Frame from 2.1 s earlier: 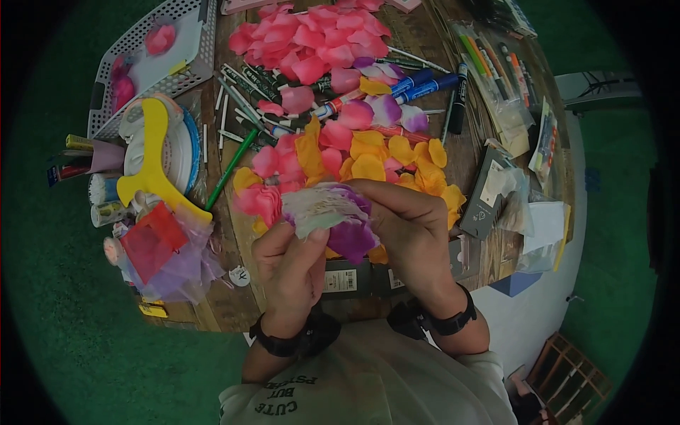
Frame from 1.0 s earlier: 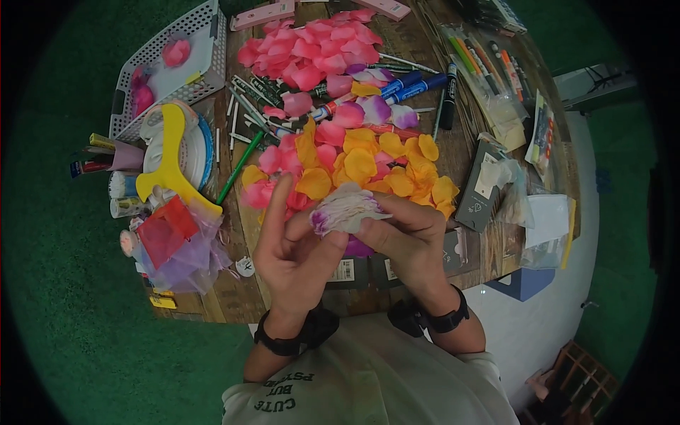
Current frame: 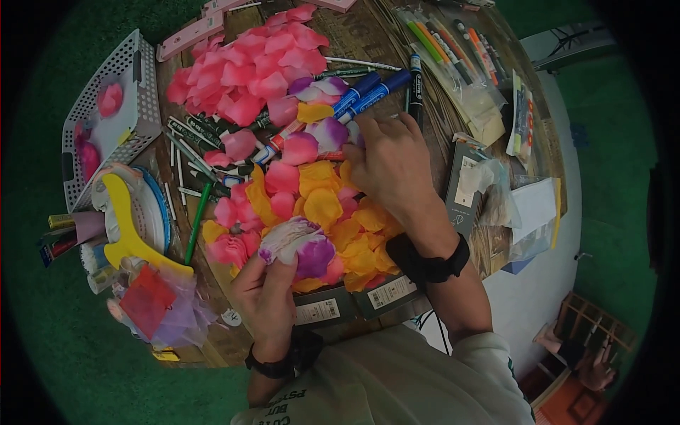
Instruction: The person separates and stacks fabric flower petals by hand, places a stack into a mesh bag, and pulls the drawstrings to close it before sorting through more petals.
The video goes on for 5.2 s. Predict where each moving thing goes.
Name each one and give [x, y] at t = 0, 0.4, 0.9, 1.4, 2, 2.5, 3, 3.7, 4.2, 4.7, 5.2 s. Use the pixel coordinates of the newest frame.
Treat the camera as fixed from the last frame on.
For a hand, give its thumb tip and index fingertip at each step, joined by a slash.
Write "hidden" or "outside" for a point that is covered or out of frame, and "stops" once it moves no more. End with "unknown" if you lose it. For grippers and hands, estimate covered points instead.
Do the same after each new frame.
stack of purple and white fabric petals: [296, 245] [295, 250] [294, 259] [318, 267] [328, 282] [303, 274] [290, 254] [307, 290] [288, 315] [314, 326] [311, 314]
purple and white fabric petal: [356, 132] [359, 127] [366, 152] [327, 244] hidden hidden hidden hidden hidden hidden hidden
purple and white fabric petal: [328, 134] [328, 134] [328, 134] [328, 134] [328, 134] [328, 134] [330, 143] [346, 218] [293, 299] [327, 277] [327, 326]
left hand: [284, 255]/[283, 233] [283, 261]/[282, 239] [278, 272]/[278, 251] [308, 280]/[304, 244] [321, 297]/[319, 265] [299, 287]/[270, 248] [284, 269]/[272, 244] [291, 307]/[290, 277] [263, 330]/[272, 286] [308, 342]/[293, 306] [311, 325]/[297, 291]
right hand: [360, 148]/[366, 135] [367, 140]/[372, 129] [379, 152]/[368, 140] [340, 243]/[320, 234] [356, 262]/[330, 247] [346, 237]/[349, 202] [338, 133]/[343, 120] [368, 233]/[366, 216] [323, 322]/[308, 303] [345, 280]/[333, 265] [341, 309]/[324, 285]

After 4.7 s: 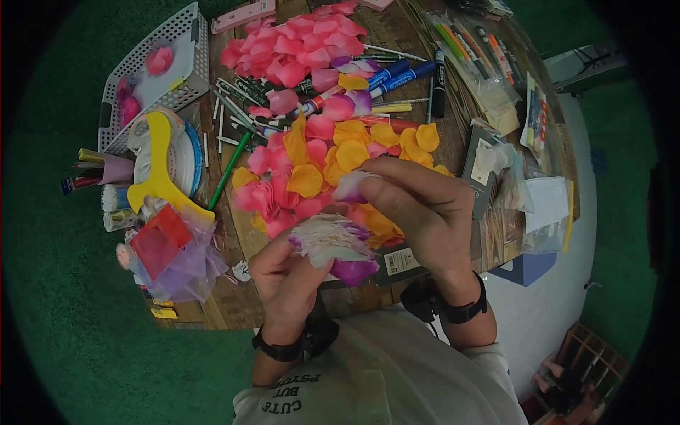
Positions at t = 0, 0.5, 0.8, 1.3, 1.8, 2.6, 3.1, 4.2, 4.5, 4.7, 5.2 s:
stack of purple and white fabric petals: [334, 243] [333, 224] [336, 226] [339, 218] [337, 213] [321, 231] [319, 241] [336, 237] [307, 226] [313, 234] [325, 238]
purple and white fabric petal: [354, 187] [349, 232] hidden hidden hidden hidden hidden hidden hidden hidden hidden
left hand: [324, 262]/[316, 219] [331, 242]/[324, 203] [329, 242]/[322, 203] [333, 232]/[314, 195] [334, 229]/[331, 201] [274, 205]/[305, 181] [282, 209]/[304, 190] [337, 264]/[342, 224] [299, 236]/[313, 218] [309, 247]/[327, 231] [281, 238]/[327, 230]
right hand: [370, 194]/[361, 178] [365, 212]/[350, 192] [365, 238]/[353, 191] [363, 239]/[355, 197] [354, 222]/[351, 186] [333, 243]/[330, 199] [324, 263]/[319, 223] [346, 259]/[348, 191] [344, 240]/[349, 201] [339, 249]/[338, 228] [339, 238]/[343, 204]

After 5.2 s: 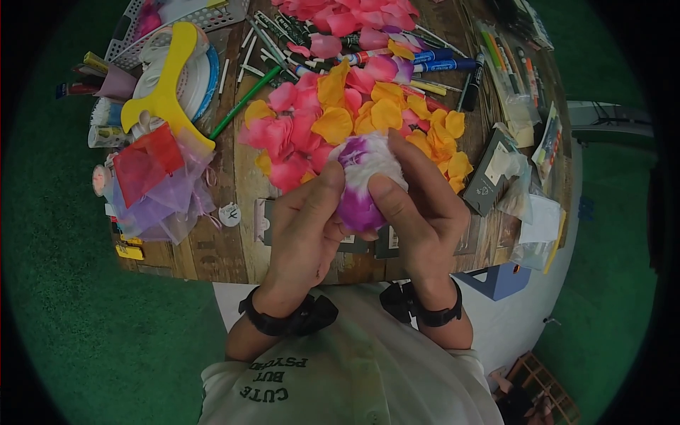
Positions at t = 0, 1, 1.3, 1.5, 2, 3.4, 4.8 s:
stack of purple and white fabric petals: [363, 181] [351, 184] [332, 197] [322, 202] [305, 210] [343, 212] [294, 169]
pile of yellow and pink fabric petals: [356, 123] [356, 123] [356, 123] [356, 123] [356, 123] [356, 123] [377, 137]
left hand: [316, 167]/[364, 174] [351, 196]/[341, 156] [300, 178]/[297, 138] [273, 184]/[285, 139] [273, 224]/[269, 139] [348, 215]/[357, 183] [284, 171]/[294, 158]
right hand: [379, 184]/[389, 150] [380, 208]/[369, 160] [347, 216]/[346, 159] [348, 220]/[349, 169] [347, 208]/[344, 189] [385, 221]/[368, 189] [330, 164]/[334, 126]

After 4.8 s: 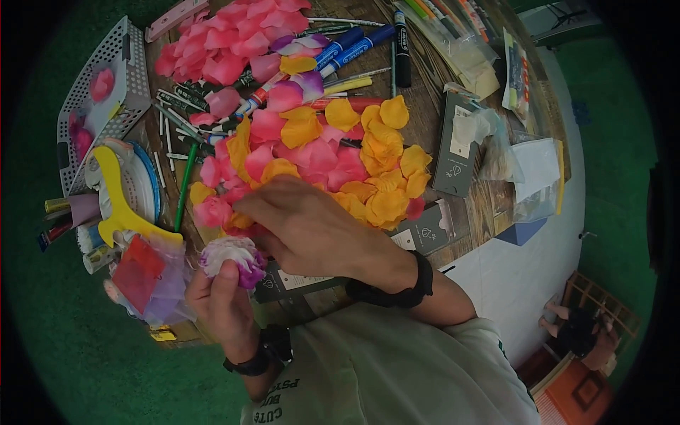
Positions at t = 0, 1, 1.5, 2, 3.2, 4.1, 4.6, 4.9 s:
stack of purple and white fabric petals: [234, 260] [242, 257] [247, 253] [245, 251] [294, 269] [275, 268] [263, 252] [274, 253]
purple and white fabric petal: [309, 86] [309, 86] [309, 86] [308, 81] [280, 253] [257, 232] [308, 233] [275, 273]
pile of yellow and pink fabric petals: [313, 168] [295, 182] [296, 181] [281, 172] stops
left hand: [225, 268]/[230, 248] [235, 264]/[238, 245] [243, 261]/[248, 243] [240, 260]/[240, 239] [287, 286]/[287, 260] [262, 279]/[264, 250] [248, 262]/[259, 238] [270, 266]/[280, 245]
right hand: [265, 236]/[250, 202] [333, 158]/[332, 126] [324, 164]/[321, 142] [321, 93]/[335, 84] [306, 250]/[287, 238] [285, 235]/[267, 212] [338, 238]/[316, 205] [300, 270]/[277, 254]

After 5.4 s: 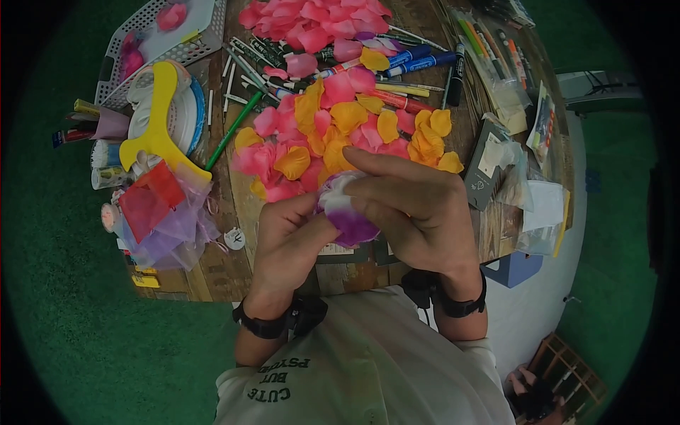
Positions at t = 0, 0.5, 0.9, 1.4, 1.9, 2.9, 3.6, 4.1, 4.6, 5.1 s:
stack of purple and white fabric petals: [344, 207] [350, 198] [339, 184] [333, 178] [309, 154] [314, 167] [309, 163] [322, 169] [325, 164] [305, 159]
purple and white fabric petal: [380, 46] [380, 46] [380, 46] [380, 44] [346, 143] [335, 178] hidden hidden hidden hidden
left hand: [333, 221]/[348, 204] [346, 217]/[361, 199] [328, 189]/[339, 177] [321, 183]/[331, 169] [301, 167]/[311, 149] [307, 176]/[317, 157] [300, 176]/[309, 169] [313, 189]/[323, 164] [319, 191]/[330, 167] [296, 170]/[313, 162]
right hand: [374, 206]/[359, 188] [372, 194]/[366, 144] [399, 87]/[403, 59] [399, 53]/[393, 41] [374, 138]/[369, 119] [363, 168]/[362, 152] [335, 201]/[328, 176] [336, 176]/[335, 162] [345, 173]/[350, 159] [331, 164]/[331, 150]

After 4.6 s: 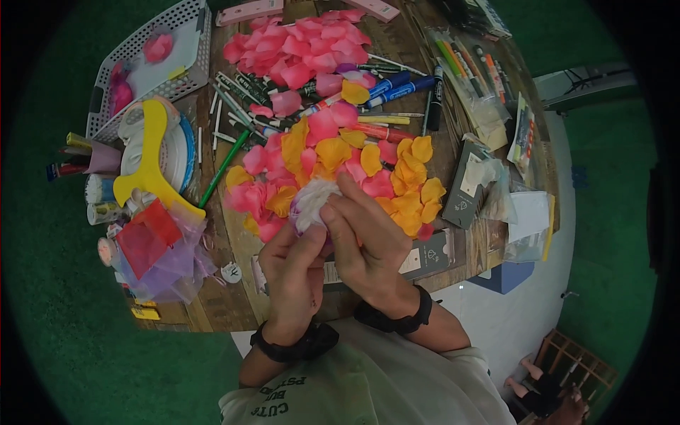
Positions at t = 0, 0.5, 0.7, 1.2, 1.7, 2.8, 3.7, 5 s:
stack of purple and white fabric petals: [313, 206] [295, 202] [292, 196] [294, 201] [319, 207] [316, 214] [314, 202] [302, 177]
purple and white fabric petal: [346, 69] [346, 69] [346, 69] [346, 69] [346, 69] [346, 69] [348, 71] [311, 153]
left hand: [310, 232]/[319, 208] [287, 213]/[302, 203] [294, 214]/[302, 198] [276, 211]/[298, 195] [305, 224]/[320, 206] [319, 223]/[323, 205] [310, 207]/[312, 190] [294, 185]/[302, 168]
right hand: [332, 213]/[336, 200] [319, 205]/[318, 193] [316, 203]/[315, 189] [345, 202]/[339, 184] [333, 211]/[339, 192] [349, 211]/[333, 191] [361, 73]/[359, 62] [350, 156]/[345, 122]

